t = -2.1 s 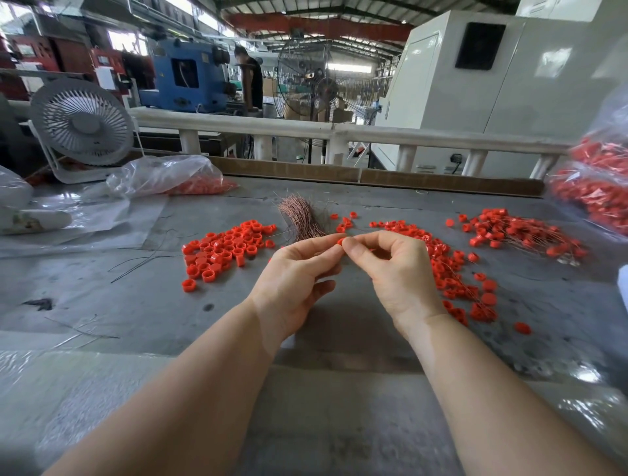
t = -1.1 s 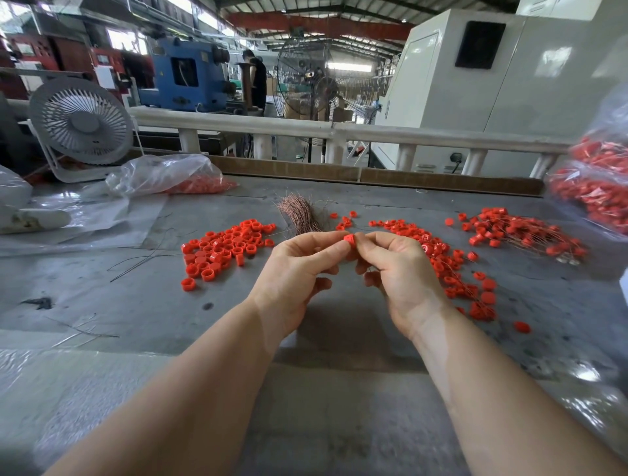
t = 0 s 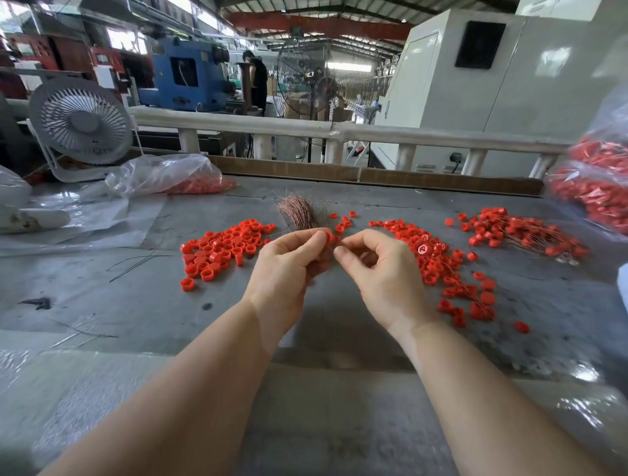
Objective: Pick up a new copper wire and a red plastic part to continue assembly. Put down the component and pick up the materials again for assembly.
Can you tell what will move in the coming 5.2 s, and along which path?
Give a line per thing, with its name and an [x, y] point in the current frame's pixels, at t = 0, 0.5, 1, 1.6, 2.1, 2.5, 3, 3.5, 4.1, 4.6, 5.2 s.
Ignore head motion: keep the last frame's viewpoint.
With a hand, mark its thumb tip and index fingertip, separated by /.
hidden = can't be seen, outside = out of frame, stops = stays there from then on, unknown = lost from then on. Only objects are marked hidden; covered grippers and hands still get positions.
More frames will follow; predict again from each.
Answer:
thin copper wire: hidden hidden hidden hidden hidden [322, 252] [348, 268] [339, 261] [341, 265] [344, 252] [376, 236]
left hand: [325, 234]/[334, 235] [321, 236]/[326, 236] [309, 250]/[318, 242] [301, 261]/[309, 223] [300, 257]/[300, 239] [313, 243]/[317, 239] [342, 268]/[350, 261] [341, 260]/[339, 245] [341, 266]/[341, 257] [337, 249]/[340, 248] [328, 262]/[334, 252]
right hand: [334, 247]/[333, 254] [427, 221]/[418, 215] [448, 264]/[430, 247] [378, 261]/[369, 255] [365, 262]/[358, 264] [363, 264]/[353, 262] [349, 271]/[331, 256] [346, 270]/[331, 263] [345, 274]/[336, 270] [346, 259]/[338, 258] [430, 216]/[431, 209]

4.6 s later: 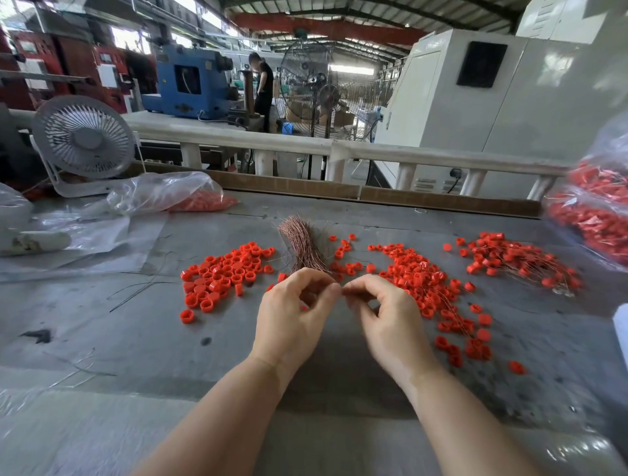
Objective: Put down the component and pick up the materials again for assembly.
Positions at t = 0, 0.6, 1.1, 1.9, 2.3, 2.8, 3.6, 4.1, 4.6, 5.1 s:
thin copper wire: [342, 290] [375, 275] [348, 278] [341, 293] [339, 294] [338, 290] [340, 292] [326, 288] [335, 294] [316, 296]
left hand: [336, 286]/[339, 288] [327, 296]/[333, 290] [345, 295]/[343, 282] [336, 295]/[339, 290] [335, 292]/[335, 291] [330, 293]/[332, 290] [331, 287]/[334, 287] [294, 278]/[298, 275] [317, 303]/[319, 292] [251, 302]/[257, 276]
right hand: [345, 295]/[337, 295] [428, 257]/[430, 254] [367, 281]/[359, 277] [352, 298]/[343, 293] [352, 300]/[344, 297] [346, 298]/[339, 289] [352, 294]/[344, 296] [362, 291]/[355, 295] [357, 293]/[352, 295] [355, 294]/[349, 298]

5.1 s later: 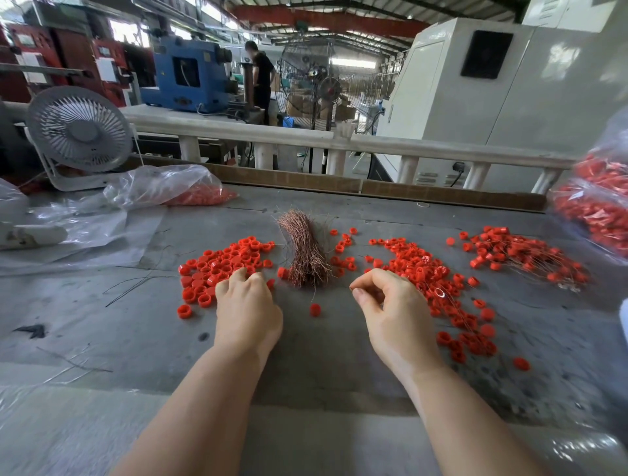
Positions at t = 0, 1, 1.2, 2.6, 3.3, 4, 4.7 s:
thin copper wire: [316, 291] [342, 276] [341, 277] [342, 274] [340, 274] stops
round red plastic cap: hidden [326, 279] [328, 278] [322, 269] [314, 262] [322, 267] [329, 273]
left hand: [250, 296]/[257, 270] [332, 287]/[335, 270] [332, 287]/[336, 265] [321, 273]/[323, 255] [314, 270]/[323, 252] [320, 274]/[332, 260] [325, 281]/[338, 264]
right hand: [356, 289]/[350, 292] [351, 277]/[342, 277] [352, 278]/[343, 279] [355, 277]/[344, 276] [353, 277]/[342, 275] [349, 273]/[338, 274] [344, 280]/[335, 279]

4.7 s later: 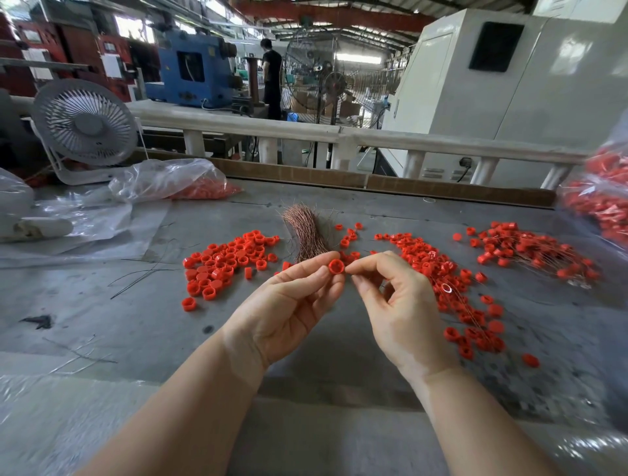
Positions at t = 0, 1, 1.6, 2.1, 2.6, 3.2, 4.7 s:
thin copper wire: [345, 272] [347, 274] [349, 273] [349, 272] [348, 271] [327, 275] [327, 289]
round red plastic cap: [336, 266] [336, 267] [338, 268] [338, 267] [335, 264] [311, 252] [318, 255]
left hand: [332, 275]/[345, 257] [329, 277]/[344, 260] [333, 282]/[347, 260] [333, 282]/[347, 257] [330, 279]/[344, 259] [311, 262]/[319, 244] [316, 263]/[318, 245]
right hand: [350, 274]/[342, 273] [355, 277]/[345, 275] [354, 274]/[347, 273] [350, 274]/[344, 274] [347, 276]/[338, 277] [353, 280]/[349, 270] [342, 294]/[332, 292]

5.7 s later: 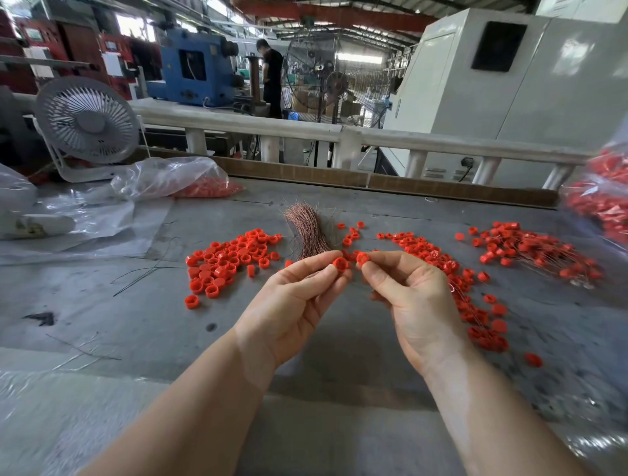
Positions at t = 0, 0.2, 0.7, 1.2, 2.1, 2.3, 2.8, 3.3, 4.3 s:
small red plastic insert: [362, 259] [357, 259] [350, 266] [364, 260] [357, 262] stops
right hand: [357, 264]/[357, 261] [353, 263]/[355, 260] [353, 268]/[351, 266] [361, 260]/[360, 264] [351, 270]/[350, 273] [356, 267]/[358, 269] [359, 267]/[360, 265] [359, 267]/[360, 268] [351, 268]/[354, 268]

